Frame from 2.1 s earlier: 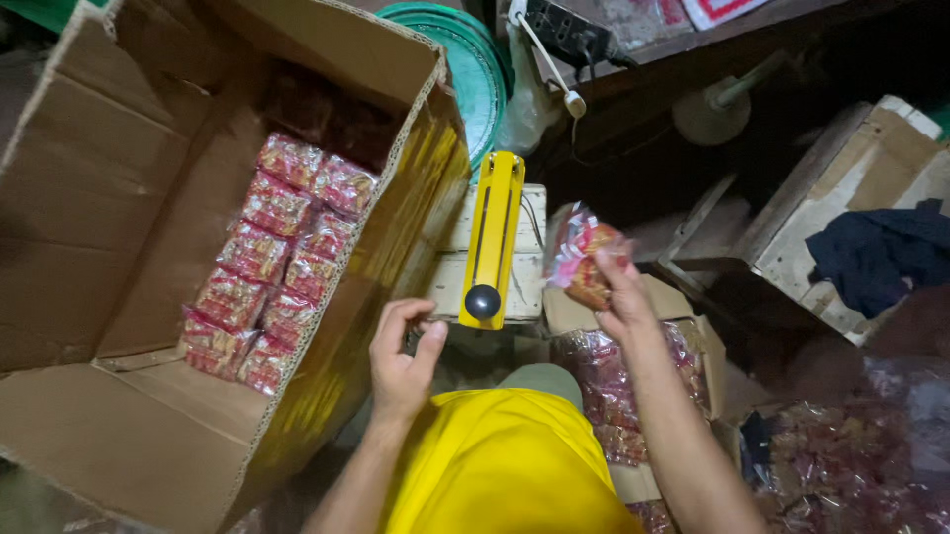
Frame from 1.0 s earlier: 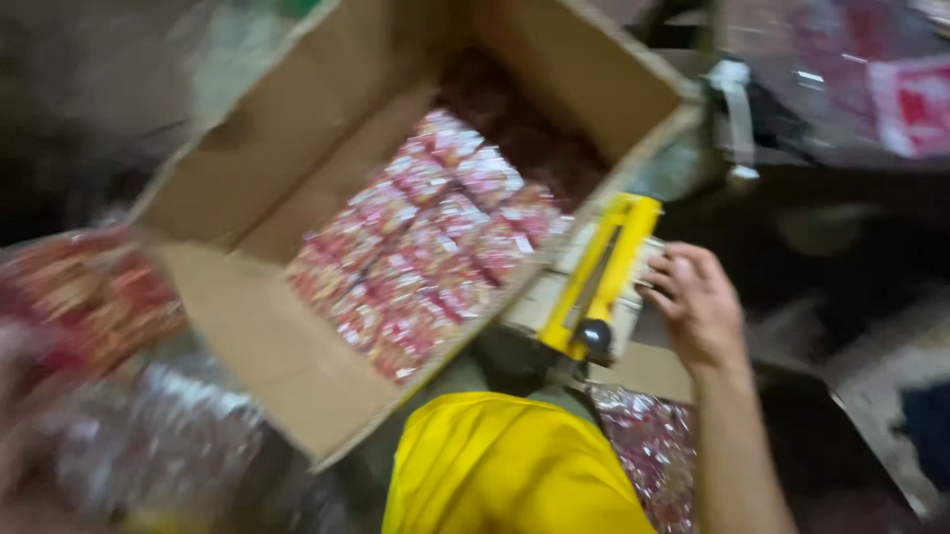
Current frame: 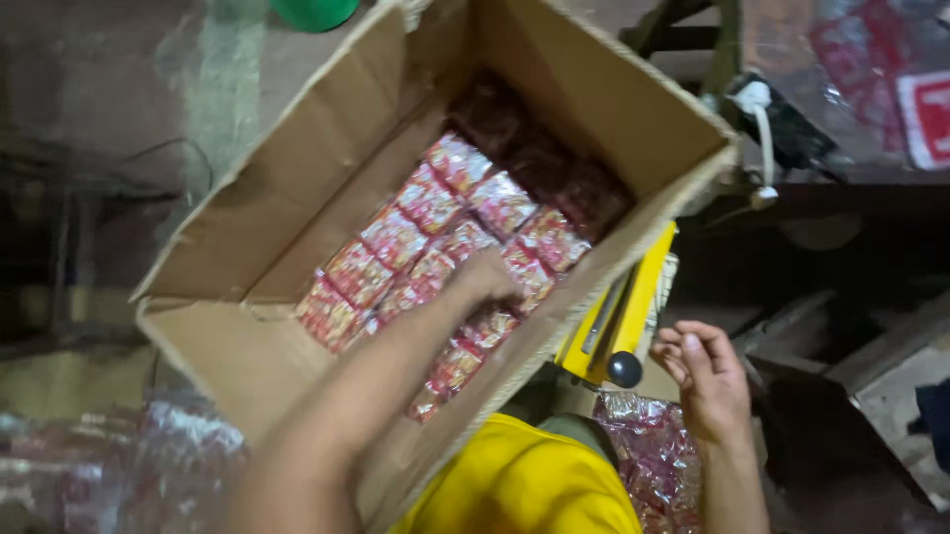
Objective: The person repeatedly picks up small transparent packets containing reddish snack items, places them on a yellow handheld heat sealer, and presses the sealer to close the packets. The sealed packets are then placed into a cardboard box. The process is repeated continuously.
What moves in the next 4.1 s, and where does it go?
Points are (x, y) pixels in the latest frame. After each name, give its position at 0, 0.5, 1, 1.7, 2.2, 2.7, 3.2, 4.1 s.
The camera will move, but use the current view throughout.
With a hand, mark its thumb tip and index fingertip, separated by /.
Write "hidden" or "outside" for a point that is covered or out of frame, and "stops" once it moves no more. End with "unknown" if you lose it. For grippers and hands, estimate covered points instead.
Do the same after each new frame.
clear packet of reddish snacks: hidden (495, 210) (727, 396) (718, 397) (714, 404) (669, 469) (625, 358) (643, 325)
left hand: (525, 299)/(498, 283) (535, 267)/(491, 200) (704, 429)/(696, 379) (681, 432)/(661, 389) (708, 421)/(668, 349) (651, 433)/(655, 432) (600, 309)/(582, 305) (625, 388)/(603, 392)
right hand: (688, 348)/(681, 337) (666, 374)/(656, 350) (720, 425)/(712, 369) (723, 408)/(713, 368) (714, 416)/(712, 370) (674, 469)/(664, 443) (634, 359)/(634, 349) (649, 324)/(650, 320)

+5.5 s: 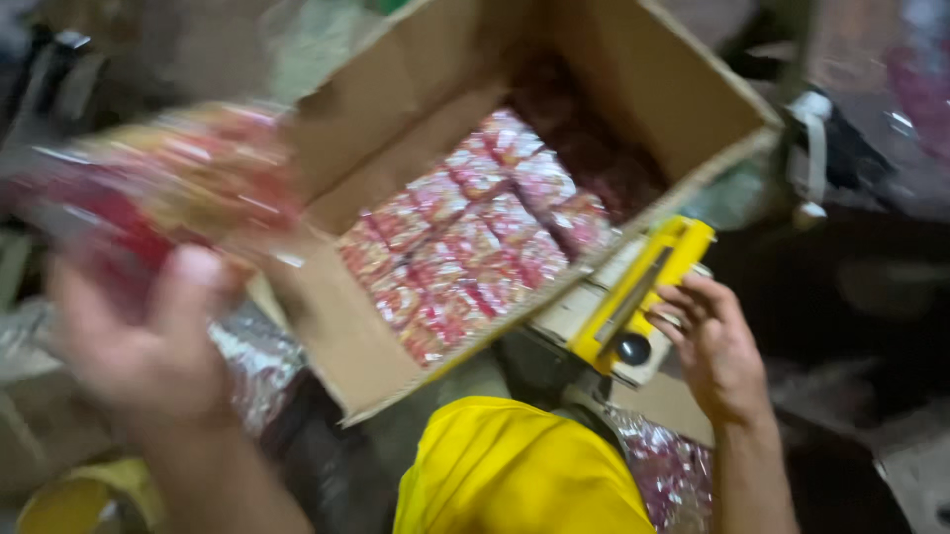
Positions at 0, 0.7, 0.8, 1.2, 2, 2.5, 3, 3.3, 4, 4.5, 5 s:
clear packet of reddish snacks: hidden hidden hidden (540, 197) (620, 436) (631, 359) (661, 331) (667, 329) (674, 325) (700, 375) (146, 237)
left hand: (222, 264)/(155, 227) (360, 71)/(365, 65) (483, 132)/(493, 128) (550, 190)/(555, 187) (629, 457)/(612, 399) (607, 306)/(599, 300) (639, 369)/(614, 372) (631, 373)/(605, 375) (635, 378)/(612, 372) (687, 411)/(647, 329) (134, 271)/(105, 257)
right hand: (714, 337)/(688, 292) (669, 325)/(659, 306) (661, 331)/(651, 311) (669, 376)/(660, 360) (643, 445)/(625, 403) (638, 357)/(647, 356) (660, 312)/(665, 320) (665, 317)/(670, 324) (669, 304)/(675, 311) (712, 372)/(693, 349) (689, 348)/(667, 319)

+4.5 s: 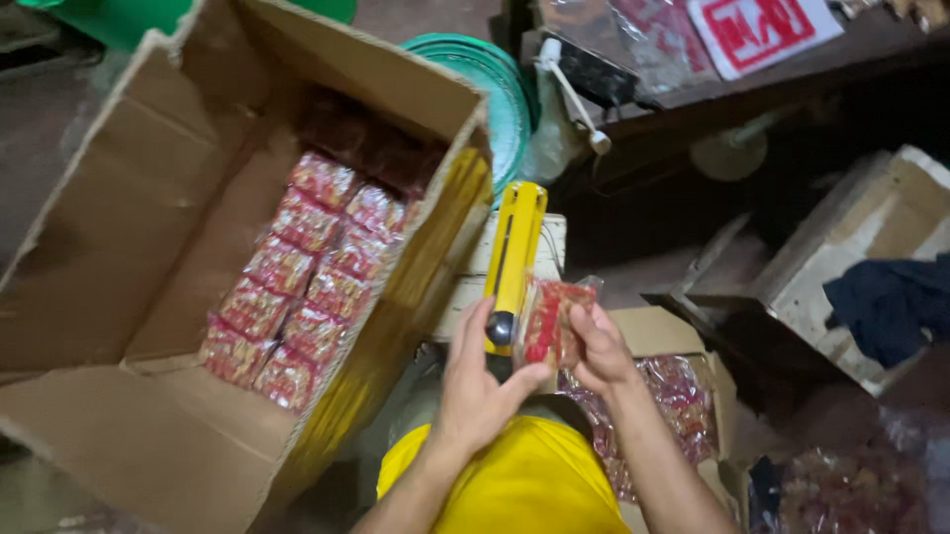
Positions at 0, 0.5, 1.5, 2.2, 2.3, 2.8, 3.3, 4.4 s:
clear packet of reddish snacks: (555, 325) outside hidden hidden hidden hidden hidden hidden
clear packet of reddish snacks: hidden (410, 234) (421, 227) (409, 288) (509, 332) (555, 369) (532, 335) (543, 286)
left hand: (543, 371)/(492, 308) outside (443, 233)/(413, 214) (456, 338)/(391, 292) (527, 408)/(477, 339) (545, 376)/(532, 351) (487, 303)/(486, 302) (519, 349)/(510, 355)
right hand: (567, 316)/(552, 300) (535, 306)/(514, 286) (599, 326)/(585, 320) (483, 368)/(454, 307) (550, 339)/(492, 305) (582, 369)/(557, 342) (526, 338)/(535, 327) (548, 276)/(548, 279)

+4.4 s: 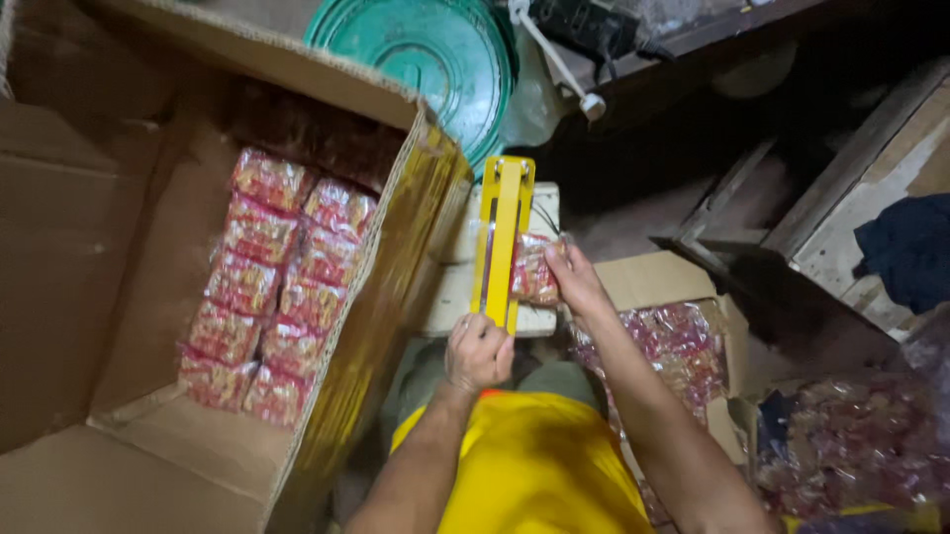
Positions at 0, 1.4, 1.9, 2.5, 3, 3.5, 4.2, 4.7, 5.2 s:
clear packet of reddish snacks: (534, 270) outside hidden hidden hidden hidden hidden hidden hidden
clear packet of reddish snacks: hidden hidden hidden hidden (228, 182) (540, 402) (525, 345) (538, 265) (543, 265)
left hand: (512, 344)/(505, 346) outside outside (415, 160)/(392, 150) (262, 205)/(207, 183) (501, 454)/(490, 357) (474, 317)/(476, 322) (519, 328)/(505, 339) (518, 339)/(503, 347)
right hand: (540, 256)/(542, 254) (537, 362)/(513, 313) (537, 306)/(527, 281) (543, 374)/(537, 356) (484, 396)/(476, 366) (573, 384)/(535, 342) (529, 353)/(540, 320) (525, 260)/(548, 245) (540, 262)/(552, 252)

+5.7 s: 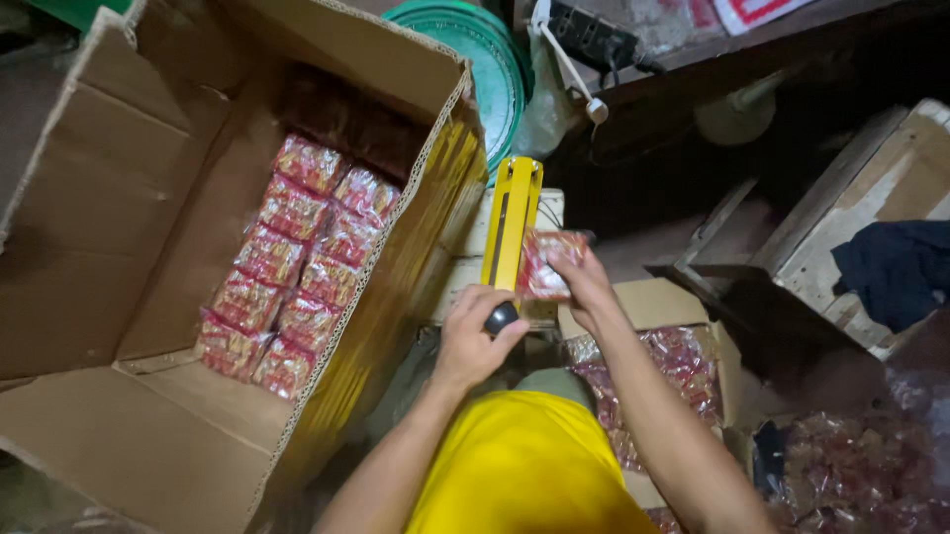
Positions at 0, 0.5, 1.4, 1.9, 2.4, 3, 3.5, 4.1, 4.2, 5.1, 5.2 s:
clear packet of reddish snacks: (551, 264) (478, 349) hidden hidden hidden hidden hidden hidden hidden hidden hidden
clear packet of reddish snacks: hidden hidden hidden hidden (274, 163) (533, 372) (515, 395) (511, 342) (513, 335) (529, 290) (534, 281)
left hand: (527, 332)/(511, 307) (468, 398)/(439, 326) (138, 179)/(126, 164) (441, 183)/(433, 182) (274, 163)/(224, 134) (509, 374)/(508, 340) (481, 387)/(469, 371) (464, 304)/(471, 307) (462, 293)/(472, 297) (480, 267)/(474, 261) (480, 263)/(469, 252)
right hand: (545, 261)/(559, 247) (498, 358)/(491, 309) (494, 323)/(490, 304) (549, 364)/(546, 349) (474, 353)/(462, 332) (556, 365)/(542, 315) (524, 387)/(522, 361) (507, 346)/(522, 326) (511, 336)/(527, 316) (518, 288)/(536, 278) (519, 274)/(537, 265)

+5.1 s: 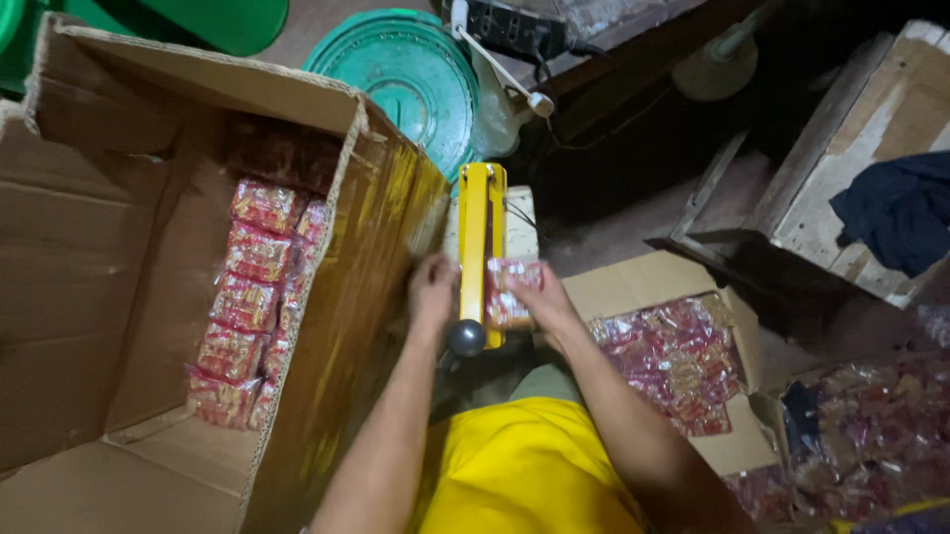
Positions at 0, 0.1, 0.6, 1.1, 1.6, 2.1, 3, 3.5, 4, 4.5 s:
clear packet of reddish snacks: (512, 292) (514, 283) (515, 269) (512, 266) (553, 296) outside hidden hidden hidden hidden
clear packet of reddish snacks: hidden hidden hidden hidden hidden hidden hidden hidden (315, 428) (536, 399)
left hand: (460, 276)/(454, 271) (457, 273)/(445, 263) (502, 338)/(494, 350) (500, 347)/(493, 349) (488, 375)/(452, 327) outside (297, 279)/(315, 276) (379, 356)/(378, 318) (342, 472)/(335, 383) (512, 402)/(512, 386)
right hand: (496, 294)/(515, 279) (495, 280)/(515, 267) (500, 255)/(518, 253) (494, 258)/(511, 252) (554, 302)/(548, 278) (473, 348)/(445, 309) (501, 346)/(494, 329) (528, 368)/(525, 352) (492, 437)/(461, 391) (544, 396)/(533, 384)

